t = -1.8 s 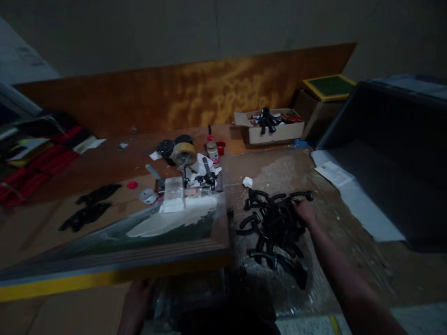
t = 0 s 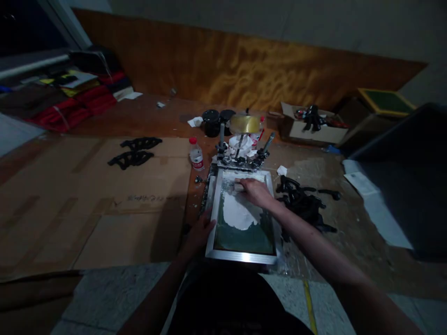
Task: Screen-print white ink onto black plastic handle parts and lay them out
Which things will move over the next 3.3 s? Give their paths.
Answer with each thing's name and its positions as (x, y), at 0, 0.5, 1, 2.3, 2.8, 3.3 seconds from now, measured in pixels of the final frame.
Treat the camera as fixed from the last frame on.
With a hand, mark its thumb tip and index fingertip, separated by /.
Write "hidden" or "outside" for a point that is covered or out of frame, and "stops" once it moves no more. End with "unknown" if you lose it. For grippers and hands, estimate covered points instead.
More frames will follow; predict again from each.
yellow-edged screen printing frame: (242, 214) (241, 214) (242, 214) (268, 164) stops
black plastic handle: hidden hidden hidden (239, 212) (238, 211) (229, 211)
ink-covered white squeegee: (237, 187) (238, 201) (234, 209) hidden hidden hidden
left hand: (215, 220)/(212, 209) (214, 220)/(212, 210) (214, 220)/(212, 210) (209, 158)/(216, 162) (227, 212)/(228, 218) (238, 219)/(242, 219)
right hand: (241, 193)/(240, 187) (243, 206)/(244, 204) (243, 217)/(238, 217) (265, 198)/(264, 200) (245, 213)/(248, 213) (240, 223)/(241, 226)

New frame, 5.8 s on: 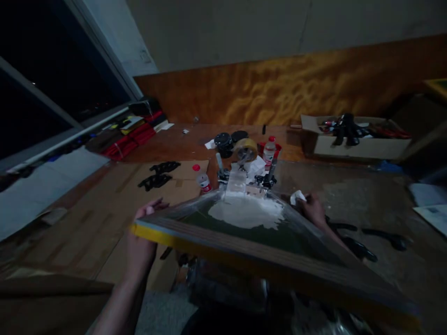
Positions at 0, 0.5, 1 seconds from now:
yellow-edged screen printing frame: (248, 228) (233, 264) (222, 282)
ink-covered white squeegee: (236, 181) (236, 181) (232, 214)
left hand: (151, 210)/(159, 203) (141, 275)/(178, 249) (175, 302)/(189, 297)

